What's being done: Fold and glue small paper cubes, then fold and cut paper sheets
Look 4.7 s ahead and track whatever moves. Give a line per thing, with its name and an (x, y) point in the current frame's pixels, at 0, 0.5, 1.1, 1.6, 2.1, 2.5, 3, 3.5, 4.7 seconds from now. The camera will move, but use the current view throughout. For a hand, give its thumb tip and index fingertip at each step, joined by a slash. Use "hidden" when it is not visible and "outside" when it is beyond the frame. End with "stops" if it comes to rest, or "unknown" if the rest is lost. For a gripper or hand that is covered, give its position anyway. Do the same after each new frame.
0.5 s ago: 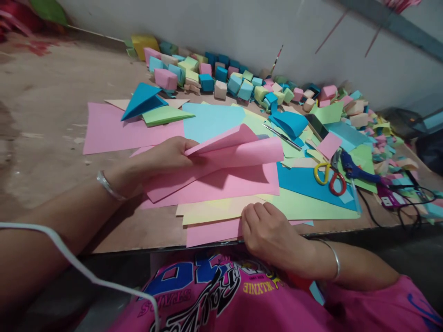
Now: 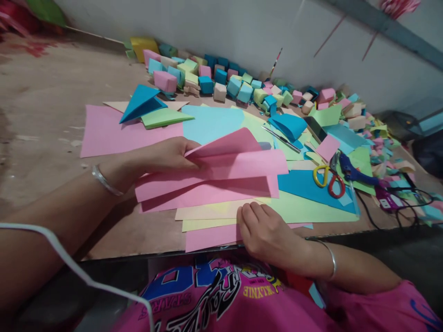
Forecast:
peach paper sheet: (208, 212) (205, 204) (218, 205) (236, 202) (247, 164) (253, 147) (259, 127) (266, 147) (231, 133)
yellow paper sheet: (211, 223) (209, 213) (213, 218) (215, 214) (342, 104) (315, 76) (231, 159) (229, 168) (236, 202)
light blue paper sheet: (211, 124) (210, 126) (213, 126) (211, 125) (179, 195) stops
bunch of pink paper sheets: (221, 171) (219, 175) (218, 174) (218, 171) (155, 196) stops
left hand: (207, 171)/(205, 171) (205, 167)/(205, 165) (199, 164)/(200, 162) (200, 164)/(201, 162) (202, 193)/(209, 176) (203, 166)/(204, 163) (206, 158)/(215, 153) (207, 160)/(210, 158) (203, 147)/(178, 97)
right hand: (248, 223)/(244, 224) (247, 211)/(244, 218) (254, 211)/(256, 223) (263, 216)/(255, 219) (412, 117)/(424, 114) (317, 105)/(325, 101) (263, 141)/(262, 132) (268, 141)/(263, 136) (276, 117)/(276, 114)

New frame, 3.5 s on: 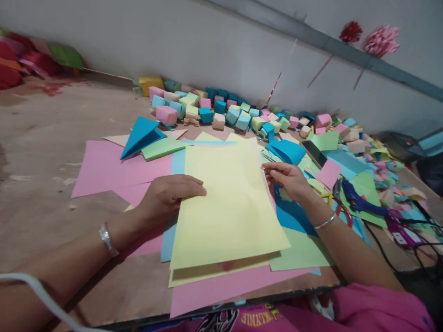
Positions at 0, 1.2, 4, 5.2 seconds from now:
peach paper sheet: (266, 184) (229, 171) (229, 174) (224, 198)
yellow paper sheet: (227, 205) (233, 246) stops
left hand: (204, 200)/(207, 197) (200, 185)/(177, 139) unknown
right hand: (268, 174)/(262, 166) (275, 153)/(275, 149) (265, 171)/(265, 178) (263, 170)/(265, 177)

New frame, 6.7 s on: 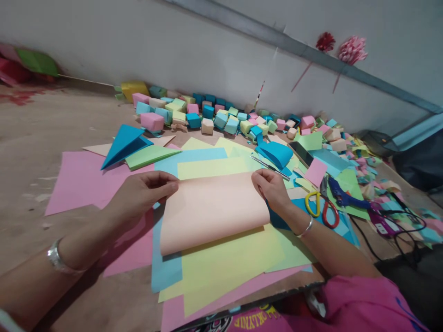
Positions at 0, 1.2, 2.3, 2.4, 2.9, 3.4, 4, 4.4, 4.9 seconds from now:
peach paper sheet: (215, 211) (213, 208) (215, 207) (216, 207) (217, 213) (204, 222) (218, 218) (217, 217) (220, 215)
left hand: (182, 186)/(177, 185) (182, 188)/(183, 187) (190, 186)/(193, 188) (192, 188)/(198, 193) (226, 196)/(239, 191) (223, 198)/(236, 190) (225, 200)/(240, 192) stops
right hand: (253, 174)/(257, 184) (247, 179)/(248, 185) (246, 182)/(248, 188) (246, 182)/(249, 188) (245, 181)/(246, 186) (217, 221)/(220, 212) (222, 269)/(227, 245) (213, 296)/(202, 247) outside/(167, 275)

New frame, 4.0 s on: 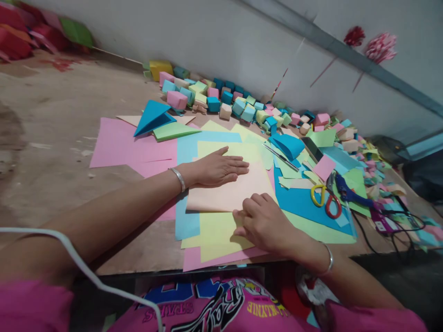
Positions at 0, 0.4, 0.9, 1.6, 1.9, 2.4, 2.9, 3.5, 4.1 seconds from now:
peach paper sheet: (230, 192) (229, 190) (231, 190) (230, 190) (231, 192) (232, 191) (231, 190) (237, 176) (234, 169)
left hand: (238, 177)/(251, 172) (238, 178)/(251, 173) (238, 178)/(251, 175) (238, 178)/(251, 174) (239, 178)/(251, 172) (239, 178)/(251, 172) (239, 173)/(250, 165) (230, 216)/(220, 199) (219, 191)/(218, 201)
right hand: (231, 233)/(236, 215) (222, 251)/(215, 213) (195, 280)/(186, 228) (220, 239)/(228, 201) (264, 224)/(276, 205) (251, 235)/(257, 211) (261, 204)/(259, 213) (260, 198)/(255, 193) (274, 184)/(271, 188)

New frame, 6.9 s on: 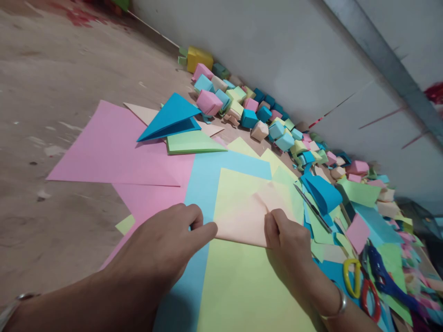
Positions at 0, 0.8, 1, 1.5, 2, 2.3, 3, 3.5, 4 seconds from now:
peach paper sheet: (251, 218) (250, 218) (253, 215) (251, 210) (251, 216) (254, 220) (275, 202) (275, 217) (284, 222)
left hand: (199, 226)/(191, 240) (207, 253)/(207, 246) (226, 264)/(226, 240) (258, 288)/(244, 241) (215, 279)/(203, 252) (219, 260)/(206, 241) (261, 221)/(266, 200) (261, 223)/(271, 209) (260, 221)/(271, 208)
right hand: (271, 217)/(272, 229) (271, 219)/(272, 232) (271, 219)/(271, 228) (266, 227)/(267, 225) (271, 222)/(267, 222) (271, 223)/(266, 221) (268, 220)/(267, 219) (303, 230)/(294, 232) (265, 266)/(252, 242)

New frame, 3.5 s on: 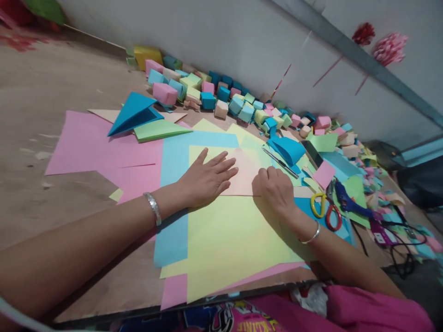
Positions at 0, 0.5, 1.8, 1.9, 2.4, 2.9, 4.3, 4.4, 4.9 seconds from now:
peach paper sheet: (242, 175) (247, 175) (237, 177) (237, 179) (235, 182) (233, 178) (233, 160) (235, 159) (229, 155)
left hand: (230, 181)/(239, 170) (228, 180)/(239, 170) (226, 184)/(230, 179) (228, 182)/(230, 179) (230, 174)/(233, 175) (224, 173)/(231, 174) (222, 167)/(221, 171) (225, 171)/(227, 172) (244, 203)/(250, 179)
right hand: (265, 178)/(261, 183) (234, 208)/(223, 195) (265, 195)/(261, 203) (265, 191)/(261, 198) (265, 184)/(263, 192) (261, 181)/(254, 180) (264, 182)/(260, 188) (263, 182)/(259, 188) (258, 188)/(254, 183)

